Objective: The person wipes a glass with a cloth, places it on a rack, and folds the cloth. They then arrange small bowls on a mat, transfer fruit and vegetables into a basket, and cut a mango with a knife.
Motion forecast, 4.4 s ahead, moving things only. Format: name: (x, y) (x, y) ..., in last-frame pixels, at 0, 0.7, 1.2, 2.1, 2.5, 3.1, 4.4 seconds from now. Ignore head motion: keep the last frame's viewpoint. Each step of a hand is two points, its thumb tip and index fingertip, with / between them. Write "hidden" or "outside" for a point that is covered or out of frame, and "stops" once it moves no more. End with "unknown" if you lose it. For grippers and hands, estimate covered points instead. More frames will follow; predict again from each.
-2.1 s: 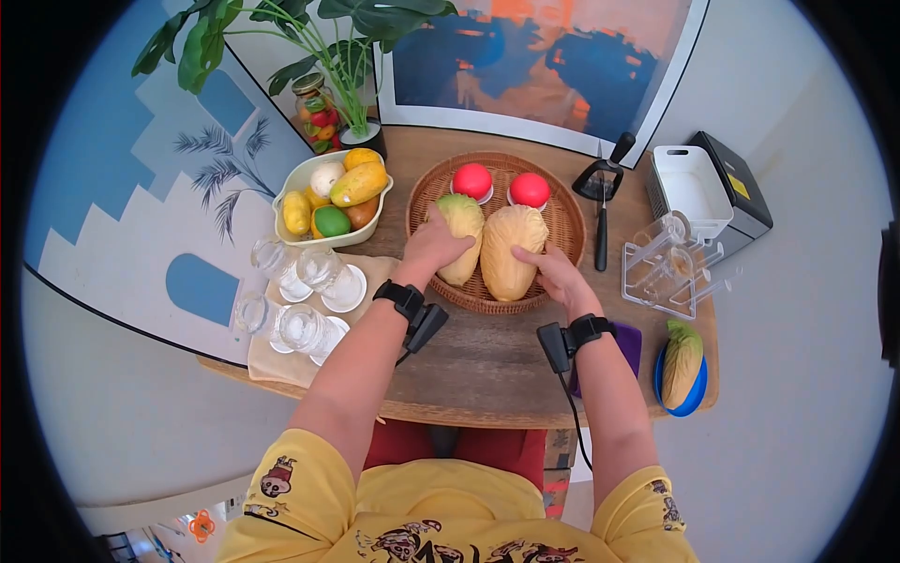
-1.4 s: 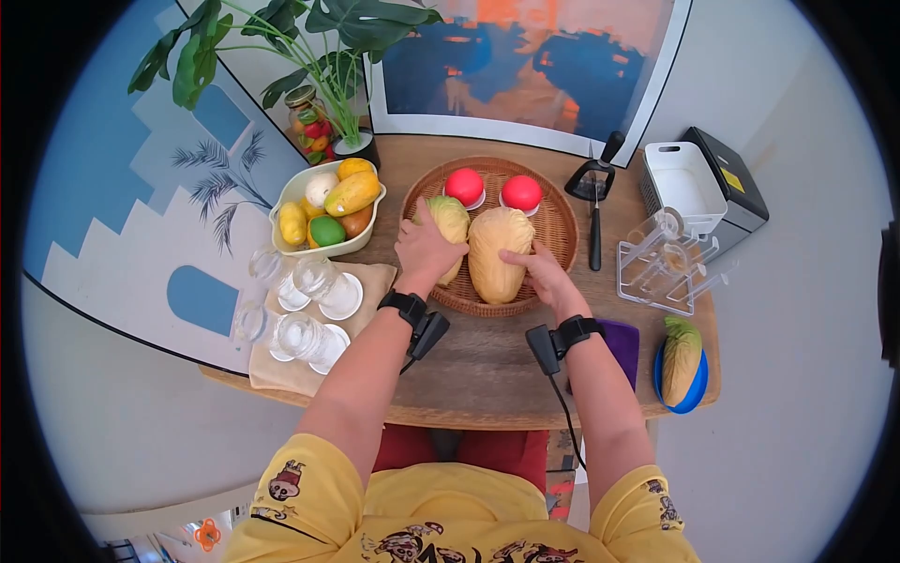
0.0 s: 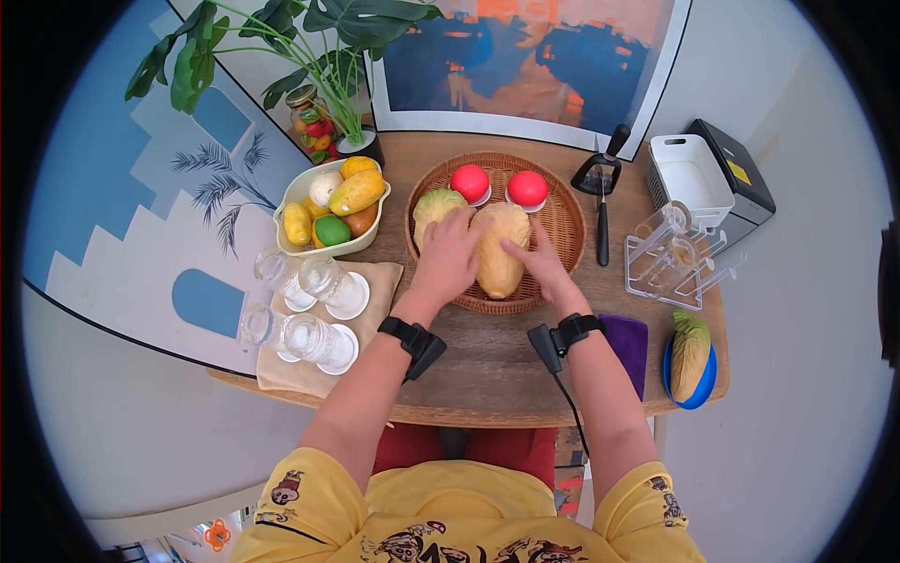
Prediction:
napa cabbage with bright green leafy top: (689, 358) (689, 358) (689, 358) (535, 361) (468, 387) (478, 425) (453, 391)
left hand: (471, 254)/(478, 215) (471, 273)/(482, 239) (428, 372)/(439, 349) (546, 427)/(512, 363) (472, 432)/(453, 369) (462, 478)/(450, 391) (436, 424)/(437, 372)
right hand: (501, 237)/(524, 225) (517, 253)/(540, 230) (694, 360)/(723, 353) (523, 407)/(574, 356) (484, 449)/(485, 404) (482, 441)/(468, 385) (499, 403)/(510, 351)

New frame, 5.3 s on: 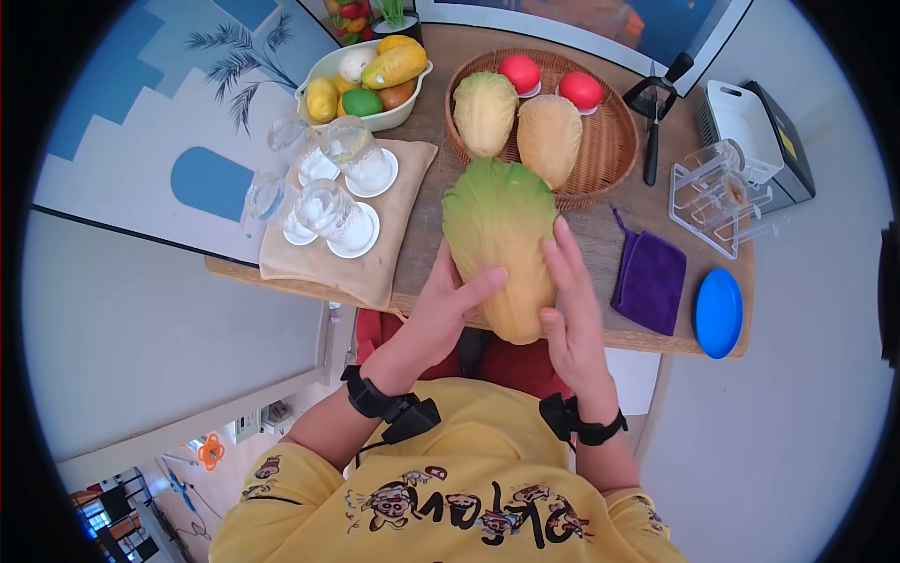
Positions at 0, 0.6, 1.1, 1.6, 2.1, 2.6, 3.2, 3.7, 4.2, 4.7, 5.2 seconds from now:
napa cabbage with bright green leafy top: (502, 249) (541, 259) (566, 263) (587, 254) (573, 258) (517, 263) (566, 273) (683, 157) (608, 136) (595, 152) (600, 150)
left hand: (500, 267)/(482, 220) (519, 297)/(481, 227) (507, 272)/(492, 201) (540, 329)/(548, 257) (522, 290)/(519, 236) (501, 266)/(502, 235) (558, 302)/(544, 223) (576, 182)/(590, 149) (556, 169)/(567, 138) (555, 170)/(567, 139) (556, 159)/(562, 122)
right hand: (542, 300)/(556, 240) (549, 299)/(567, 234) (586, 307)/(580, 246) (620, 265)/(591, 242) (596, 276)/(595, 239) (516, 332)/(544, 254) (570, 293)/(610, 218) (699, 147)/(720, 133) (608, 104)/(631, 101) (587, 121)/(611, 120) (600, 128)/(625, 112)

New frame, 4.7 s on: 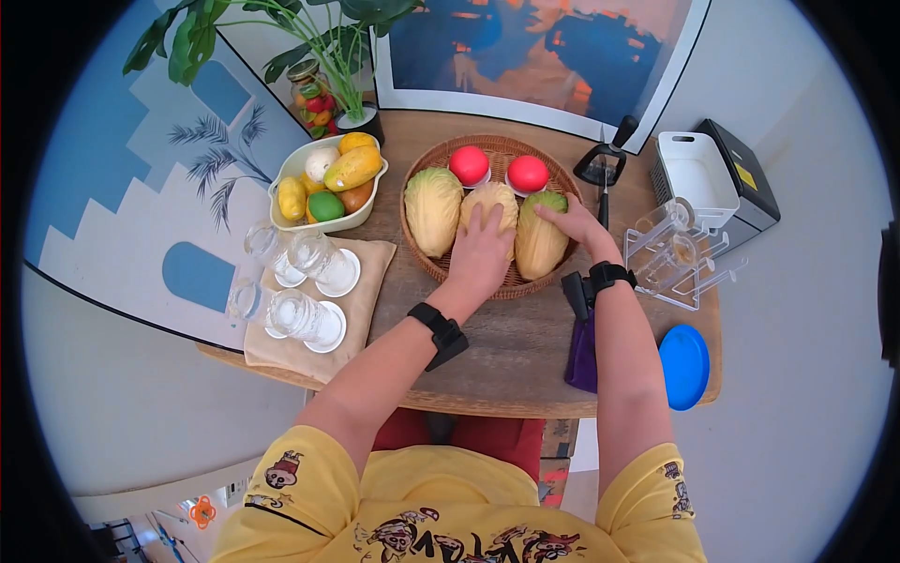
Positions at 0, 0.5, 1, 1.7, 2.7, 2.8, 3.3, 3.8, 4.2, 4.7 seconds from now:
left hand: (501, 261)/(510, 230) (498, 254)/(501, 217) (446, 241)/(425, 192) (457, 242)/(442, 189) (453, 250)/(433, 200) (451, 251)/(432, 202) (477, 276)/(463, 223) (478, 273)/(465, 225) (457, 284)/(437, 243) (481, 273)/(462, 221)
right hand: (531, 208)/(559, 198) (544, 213)/(570, 190) (477, 270)/(505, 228) (477, 265)/(502, 218) (531, 270)/(559, 230) (538, 274)/(567, 237) (509, 282)/(543, 242) (504, 273)/(541, 236) (532, 286)/(565, 268) (507, 273)/(539, 232)

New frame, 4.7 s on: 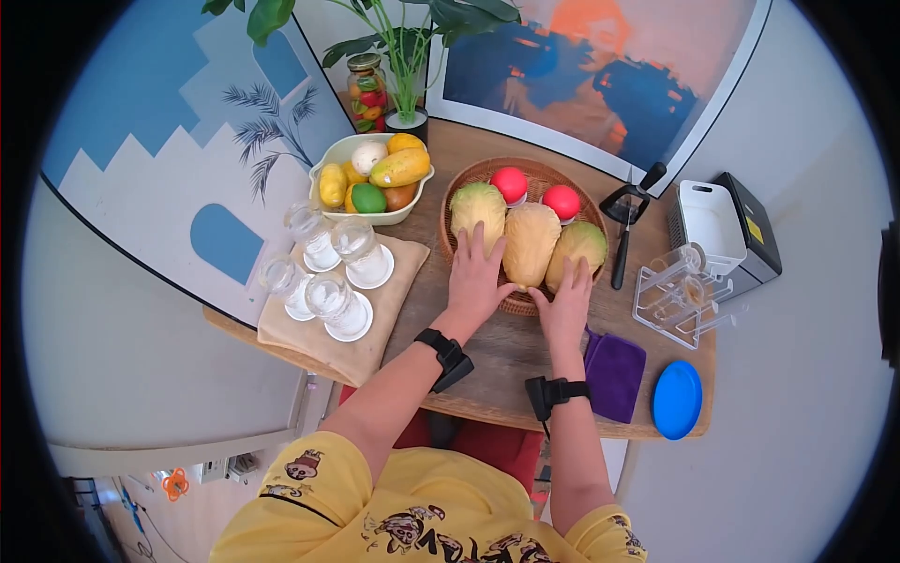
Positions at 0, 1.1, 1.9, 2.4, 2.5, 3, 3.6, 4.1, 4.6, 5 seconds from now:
red round fruit on small white dish: (561, 203) (561, 203) (561, 203) (561, 203) (560, 201) (555, 194) (553, 187) stops
left hand: (511, 288)/(503, 237) (502, 309)/(500, 280) (488, 335)/(484, 303) (491, 334)/(481, 310) stops
right hand: (534, 292)/(570, 258) (558, 260)/(574, 237) (585, 225)/(588, 217) (558, 235)/(559, 228) (558, 236)/(561, 230) (558, 240)/(553, 227) (512, 206)/(507, 203) (509, 213)/(500, 203) (507, 202)/(490, 183) (560, 196)/(551, 191)

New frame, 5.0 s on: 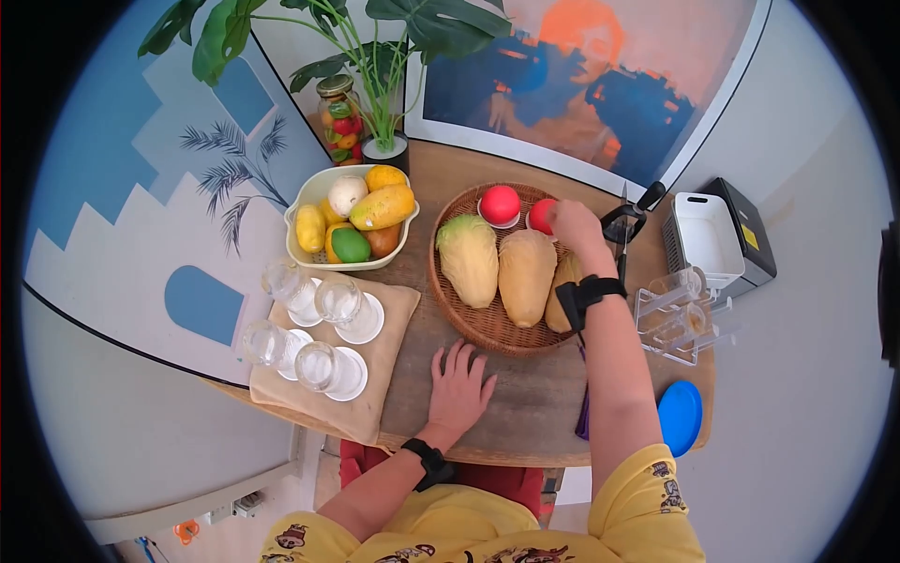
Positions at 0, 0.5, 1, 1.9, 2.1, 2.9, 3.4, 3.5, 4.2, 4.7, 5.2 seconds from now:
left hand: (493, 379)/(482, 358) (492, 379)/(482, 358) (492, 378)/(481, 358) (492, 379)/(482, 358) (492, 378)/(483, 358) (488, 302)/(497, 259) (490, 305)/(501, 265) (485, 302)/(497, 261) (501, 324)/(505, 284) (465, 412)/(464, 389) (467, 412)/(462, 390)
right hand: (555, 226)/(545, 220) (556, 245)/(545, 239) (555, 244)/(554, 248) (482, 217)/(476, 201) (507, 238)/(504, 215) (532, 333)/(571, 287) (536, 316)/(563, 278) (539, 314)/(563, 278) (554, 326)/(577, 296) (553, 353)/(566, 343) (436, 263)/(433, 258)

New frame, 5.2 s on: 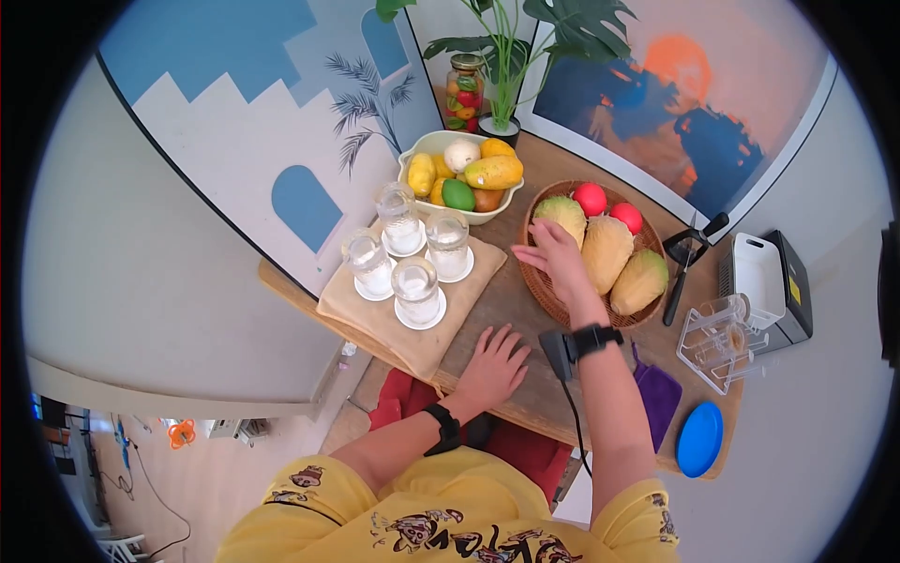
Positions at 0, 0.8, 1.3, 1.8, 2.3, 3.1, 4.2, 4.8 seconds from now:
cream plastic colander of fruit: (460, 177) (462, 170) (473, 148) (562, 198) (579, 381) (559, 380) stops
large yellow mango: (494, 172) (497, 166) (512, 143) (619, 206) (623, 402) (605, 399) (569, 374) (645, 301)
left hand: (525, 370)/(526, 348) (526, 368)/(523, 350) (525, 368)/(525, 349) (519, 364)/(522, 345) (492, 334)/(493, 320) (510, 350)/(507, 323) (566, 412)/(563, 336) (534, 397)/(546, 337)
right hand: (538, 223)/(532, 222) (497, 198)/(496, 186) (515, 178)/(511, 165) (618, 261)/(613, 230) (615, 444)/(626, 413) (610, 438)/(649, 395) (561, 404)/(603, 351) (625, 319)/(664, 266)

